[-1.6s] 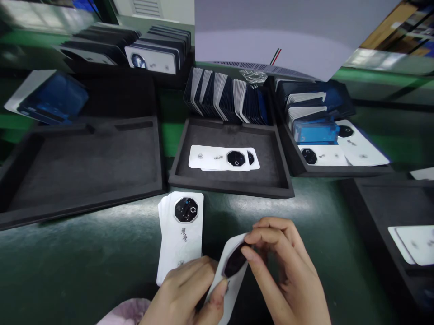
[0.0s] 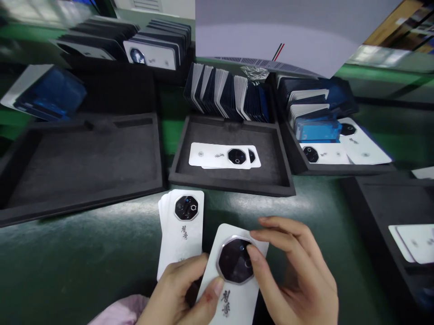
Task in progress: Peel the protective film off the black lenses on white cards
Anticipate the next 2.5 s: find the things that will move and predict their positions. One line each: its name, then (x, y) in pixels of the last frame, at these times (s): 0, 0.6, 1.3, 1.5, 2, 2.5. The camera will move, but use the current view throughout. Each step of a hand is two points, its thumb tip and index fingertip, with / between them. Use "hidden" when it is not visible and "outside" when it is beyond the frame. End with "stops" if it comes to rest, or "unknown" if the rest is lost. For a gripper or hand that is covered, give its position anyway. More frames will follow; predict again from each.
white card with black octagonal lens: (231, 289) (226, 278) (226, 279) (226, 285) (219, 278) (223, 276)
left hand: (222, 273)/(221, 292) (218, 276)/(216, 293) (221, 280)/(218, 291) (216, 274)/(219, 284) (210, 272)/(212, 281) (214, 278)/(219, 284)
right hand: (255, 244)/(250, 237) (253, 243)/(252, 239) (256, 240)/(253, 243) (254, 253)/(249, 261) (248, 242)/(244, 233) (251, 245)/(248, 241)

